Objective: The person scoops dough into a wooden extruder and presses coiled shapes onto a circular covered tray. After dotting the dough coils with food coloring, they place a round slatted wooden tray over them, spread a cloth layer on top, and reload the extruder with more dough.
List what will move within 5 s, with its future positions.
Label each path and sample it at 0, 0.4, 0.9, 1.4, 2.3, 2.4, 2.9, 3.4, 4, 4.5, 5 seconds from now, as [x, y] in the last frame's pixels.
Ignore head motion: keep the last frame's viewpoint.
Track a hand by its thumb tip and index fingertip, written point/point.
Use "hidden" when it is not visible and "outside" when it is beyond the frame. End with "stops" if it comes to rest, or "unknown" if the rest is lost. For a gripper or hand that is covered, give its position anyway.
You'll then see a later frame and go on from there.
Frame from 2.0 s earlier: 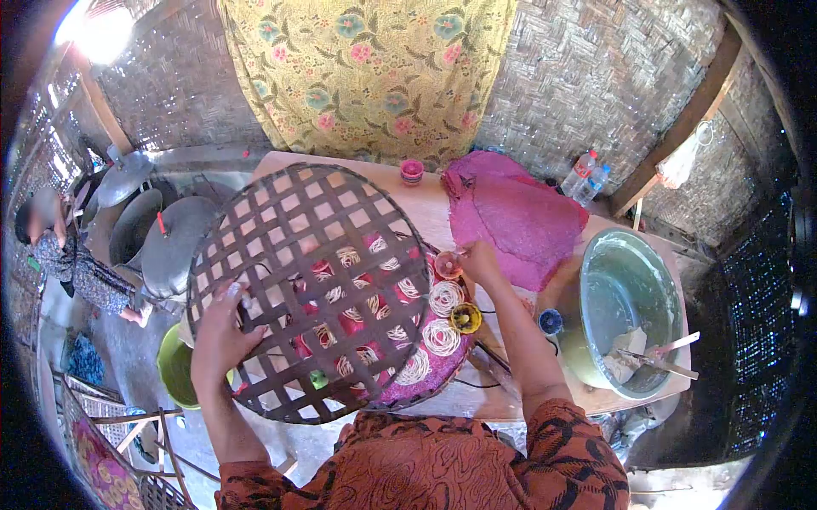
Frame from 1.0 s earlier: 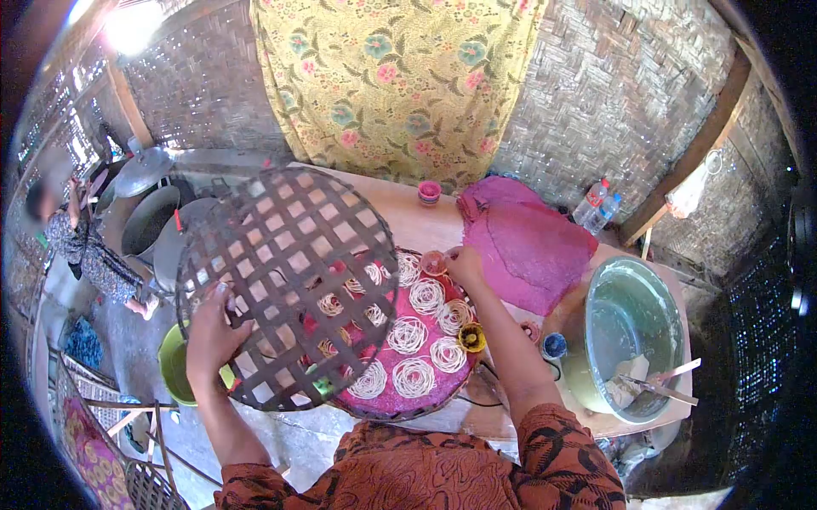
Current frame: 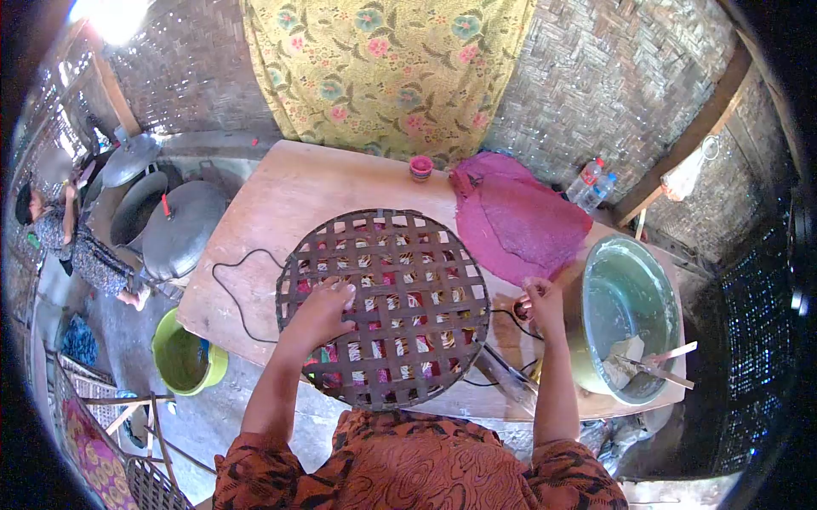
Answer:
round pink mesh cloth: [532, 222] [535, 222] [536, 215] [490, 164] [386, 301] stops
left hand: [351, 325]/[351, 294] [350, 327]/[350, 293] [351, 327]/[348, 302] [331, 308]/[324, 292] [270, 304]/[265, 293] [268, 305]/[262, 293] [280, 361]/[269, 339] [288, 371]/[276, 342] [281, 353]/[271, 334] [280, 349]/[272, 329] [296, 314]/[286, 298]
right hand: [527, 283]/[523, 287] [523, 253]/[527, 249] [524, 244]/[525, 241] [508, 182]/[499, 166] [490, 316]/[498, 304] [487, 319]/[493, 309] [486, 317]/[482, 316] [487, 319]/[486, 313] [484, 322]/[481, 319] [483, 334]/[484, 328] [376, 400]/[373, 385]

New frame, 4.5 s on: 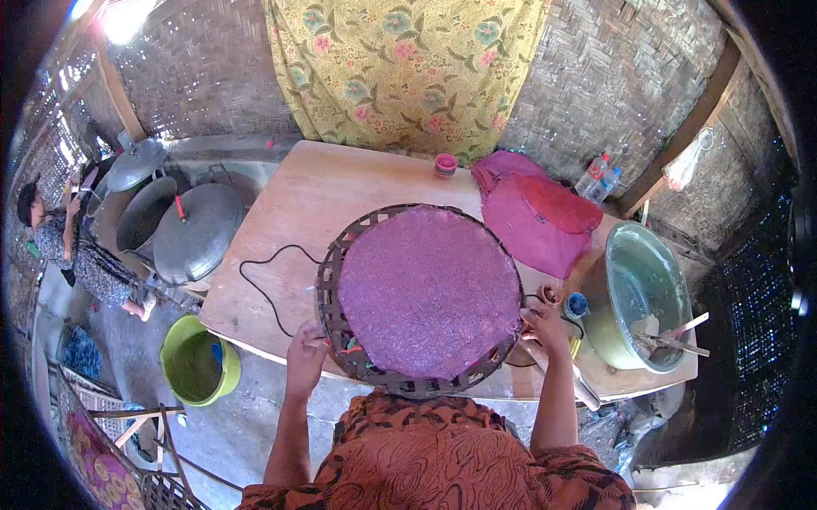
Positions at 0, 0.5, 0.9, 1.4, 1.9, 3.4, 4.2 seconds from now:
wooden dough extruder: [572, 380] [572, 380] [572, 380] [572, 380] [554, 362] [779, 309] [770, 290]
left hand: [326, 342]/[315, 323] [345, 304]/[335, 288] [343, 283]/[335, 276] [341, 263]/[335, 257] [414, 346]/[420, 312] [664, 341]/[664, 338] [743, 239]/[743, 237]
right hand: [524, 313]/[523, 309] [436, 383]/[433, 367] [433, 382]/[432, 372] [420, 375]/[418, 365] [563, 387]/[581, 357] [699, 399]/[737, 348] [701, 319]/[695, 315]

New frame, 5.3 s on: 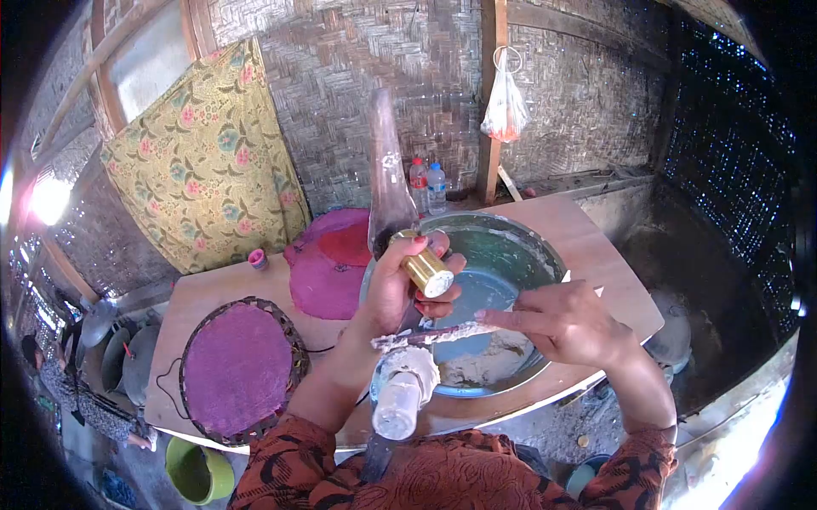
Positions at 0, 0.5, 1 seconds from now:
wooden dough extruder: [401, 280] [286, 253] [286, 238]
flat wooden dough spatula: [466, 330] [485, 360] [435, 292]
left hand: [414, 238]/[430, 256] [252, 205]/[270, 205] [255, 222]/[253, 216]
right hand: [532, 324]/[490, 315] [534, 371]/[514, 352] [466, 332]/[463, 303]

